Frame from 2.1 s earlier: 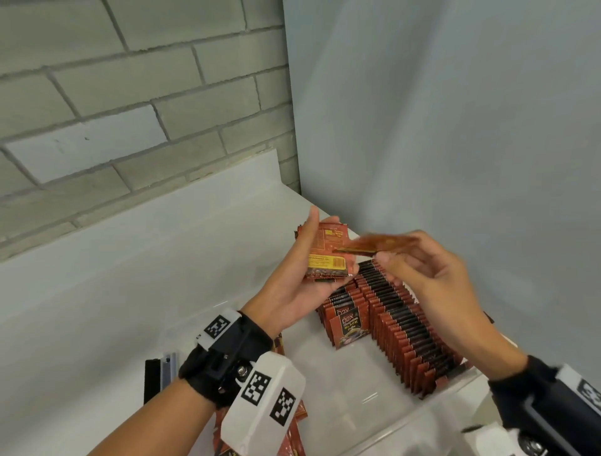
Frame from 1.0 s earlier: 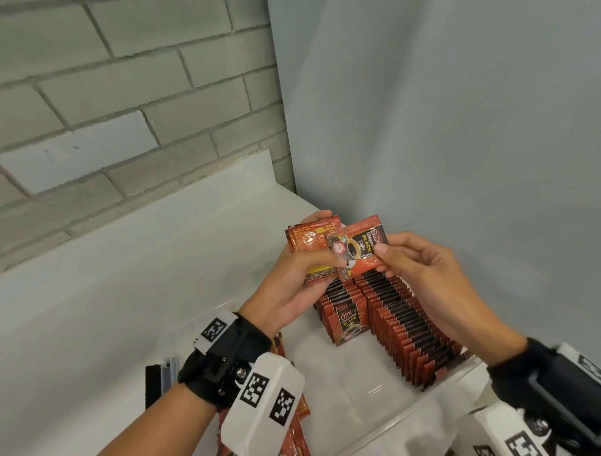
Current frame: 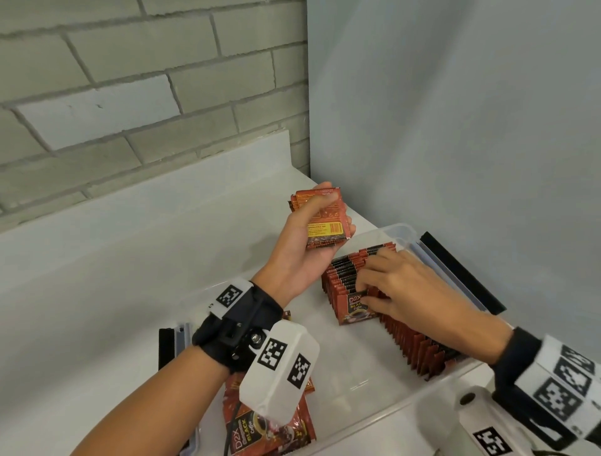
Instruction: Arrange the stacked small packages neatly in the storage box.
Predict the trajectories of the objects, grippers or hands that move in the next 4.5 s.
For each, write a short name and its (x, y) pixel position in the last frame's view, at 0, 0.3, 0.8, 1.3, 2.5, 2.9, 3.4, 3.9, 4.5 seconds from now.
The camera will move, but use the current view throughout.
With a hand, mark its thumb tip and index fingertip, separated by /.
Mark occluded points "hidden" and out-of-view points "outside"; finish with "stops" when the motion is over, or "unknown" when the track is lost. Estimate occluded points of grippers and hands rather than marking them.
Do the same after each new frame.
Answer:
stack of red coffee sachets: (320, 217) (323, 218) (330, 220) (331, 231) (328, 219) (331, 223) (321, 219) stops
red coffee sachet: hidden hidden hidden (365, 233) (381, 234) (379, 236) (368, 327) (357, 311) (358, 312)
left hand: (339, 198)/(335, 186) (337, 199)/(338, 187) (341, 205)/(343, 184) (371, 226)/(370, 194) (363, 220)/(355, 182) (363, 245)/(362, 192) (337, 198)/(336, 185) (337, 200)/(337, 186) (338, 209)/(341, 183)
right hand: (362, 311)/(362, 297) (364, 318)/(365, 300) (354, 314)/(354, 277) (376, 260)/(373, 239) (380, 257)/(372, 251) (395, 241)/(391, 232) (376, 311)/(363, 309) (365, 320)/(361, 312) (365, 316)/(360, 296)

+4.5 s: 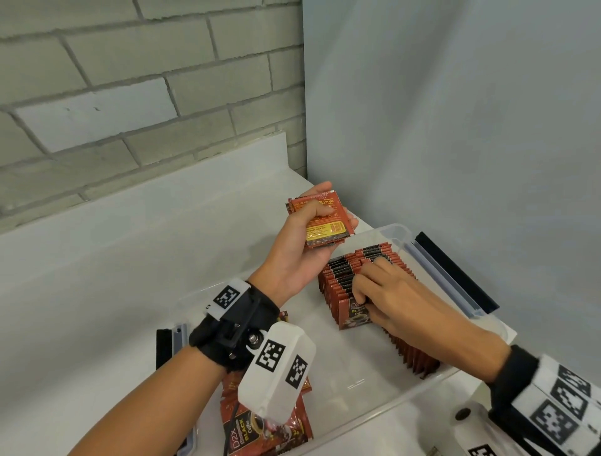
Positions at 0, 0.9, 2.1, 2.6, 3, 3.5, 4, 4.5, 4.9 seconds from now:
stack of red coffee sachets: (320, 219) (333, 233) (324, 221) (321, 221) (321, 220) (323, 223) (321, 227) (335, 238) (342, 234)
red coffee sachet: hidden (369, 234) (374, 234) (360, 292) (356, 313) (357, 314) stops
red coffee sachet: hidden hidden hidden hidden hidden hidden (350, 227) (374, 226) (381, 250)
left hand: (333, 209)/(336, 184) (355, 205)/(369, 205) (358, 227)/(353, 192) (337, 197)/(336, 188) (337, 199)/(336, 189) (335, 212)/(340, 188) (358, 221)/(359, 200) (362, 218)/(373, 221) (372, 234)/(379, 221)
right hand: (361, 316)/(356, 296) (381, 252)/(375, 237) (389, 251)/(387, 249) (373, 289)/(366, 281) (362, 317)/(361, 307) (356, 318)/(350, 291) (383, 253)/(378, 244) (389, 248)/(386, 238) (406, 241)/(401, 235)

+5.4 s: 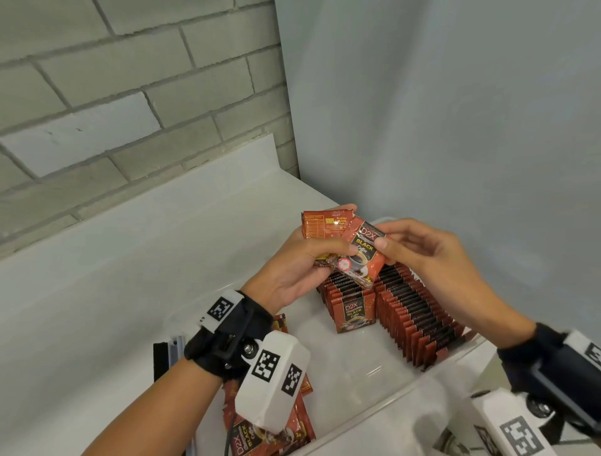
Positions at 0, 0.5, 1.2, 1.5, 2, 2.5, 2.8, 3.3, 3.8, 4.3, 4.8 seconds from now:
stack of red coffee sachets: (326, 233) (309, 223) (315, 226) (317, 228) (324, 242) (327, 240) (312, 223) (313, 228) (315, 228) (315, 228) (335, 225)
red coffee sachet: (361, 251) (353, 321) (354, 316) (355, 316) (358, 315) (358, 315) (358, 315) (358, 315) hidden hidden hidden
red coffee sachet: hidden hidden hidden (328, 227) (356, 230) (359, 259) (355, 230) (360, 237) (356, 319) stops
left hand: (358, 250)/(362, 210) (319, 201)/(330, 198) (325, 215)/(333, 203) (337, 217)/(338, 200) (335, 205)/(359, 222) (355, 237)/(360, 231) (340, 218)/(343, 211) (326, 200)/(336, 205) (322, 204)/(329, 203) (321, 206)/(333, 207) (335, 206)/(343, 206)
right hand: (378, 242)/(371, 230) (366, 317)/(365, 311) (361, 326)/(360, 302) (344, 329)/(354, 279) (368, 245)/(366, 231) (371, 249)/(359, 232) (379, 244)/(368, 227) (379, 249)/(374, 246) (357, 310)/(362, 306) (353, 319)/(355, 294) (349, 241)/(351, 242)

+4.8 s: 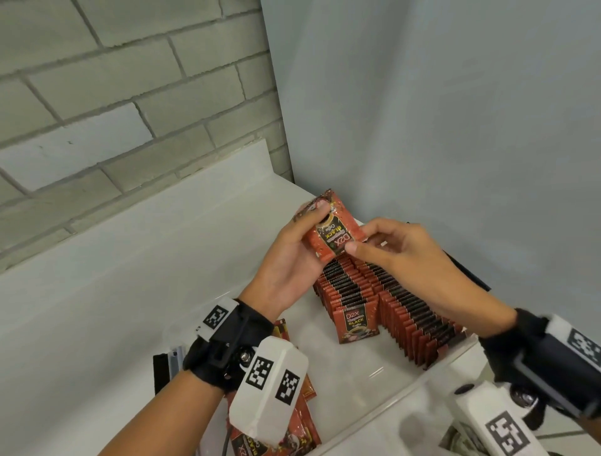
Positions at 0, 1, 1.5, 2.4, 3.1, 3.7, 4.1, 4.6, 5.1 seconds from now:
stack of red coffee sachets: (331, 228) (351, 323) hidden hidden hidden hidden hidden hidden hidden
bunch of red coffee sachets: (274, 438) (274, 438) (274, 438) (274, 438) (274, 438) (266, 432) (267, 433) (293, 313) (347, 252)
left hand: (330, 209)/(338, 209) (306, 287)/(359, 278) (292, 306)/(353, 280) (328, 331)/(343, 303) (310, 325)/(323, 297) (249, 442)/(269, 376) (255, 441)/(270, 394) (294, 308)/(292, 305) (346, 218)/(376, 228)
right hand: (345, 243)/(348, 244) (356, 320)/(351, 314) (349, 325)/(345, 325) (368, 326)/(353, 319) (336, 346)/(339, 340) (274, 450)/(281, 386) (274, 447)/(278, 392) (300, 303)/(293, 298) (348, 253)/(353, 212)

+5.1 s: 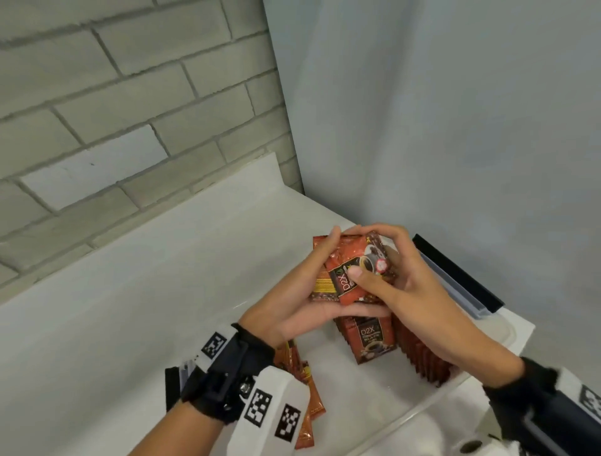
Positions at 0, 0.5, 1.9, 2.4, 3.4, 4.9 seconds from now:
bunch of red coffee sachets: (351, 269) (344, 260) (355, 254) (354, 254) (348, 281) (359, 301)
left hand: (350, 234)/(382, 242) (346, 260)/(360, 237) (331, 245)/(342, 232) (337, 247)/(339, 229) (368, 287)/(368, 273) (373, 265)/(389, 278)
right hand: (352, 270)/(357, 229) (374, 248)/(379, 234) (379, 243)/(373, 232) (378, 245)/(376, 232) (353, 264)/(338, 247) (331, 329)/(333, 262)

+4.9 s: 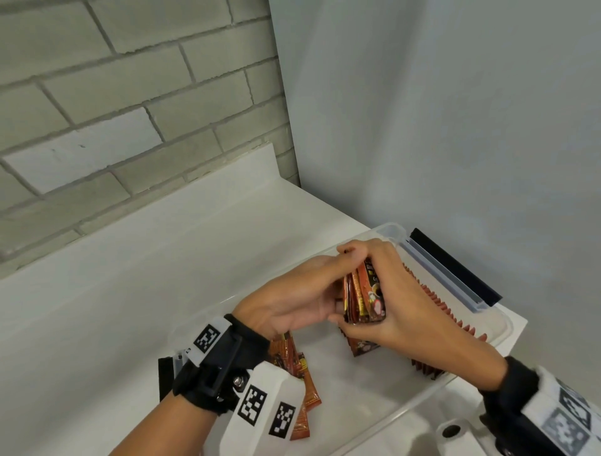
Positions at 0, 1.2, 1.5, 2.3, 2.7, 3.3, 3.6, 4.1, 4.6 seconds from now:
bunch of red coffee sachets: (362, 291) (324, 252) (315, 244) (322, 247) (319, 249) (334, 268) (330, 260) (312, 238) (308, 240)
red coffee sachet: hidden (372, 254) (367, 316) (373, 335) stops
red coffee sachet: hidden hidden hidden hidden (339, 254) (370, 247) (363, 282) (364, 246) (356, 287)
left hand: (379, 254)/(391, 269) (357, 246)/(363, 240) (328, 218)/(344, 221) (342, 238)/(345, 230) (351, 248)/(356, 233) (334, 215)/(369, 247) (363, 260)/(374, 256) (341, 233)/(349, 208) (319, 214)/(334, 212)
right hand: (330, 320)/(335, 252) (402, 260)/(395, 261) (384, 308)/(387, 311) (375, 323)/(377, 311) (375, 310)/(378, 287) (383, 264)/(386, 263) (381, 270)/(372, 258) (370, 271)/(365, 271) (381, 286)/(375, 283)

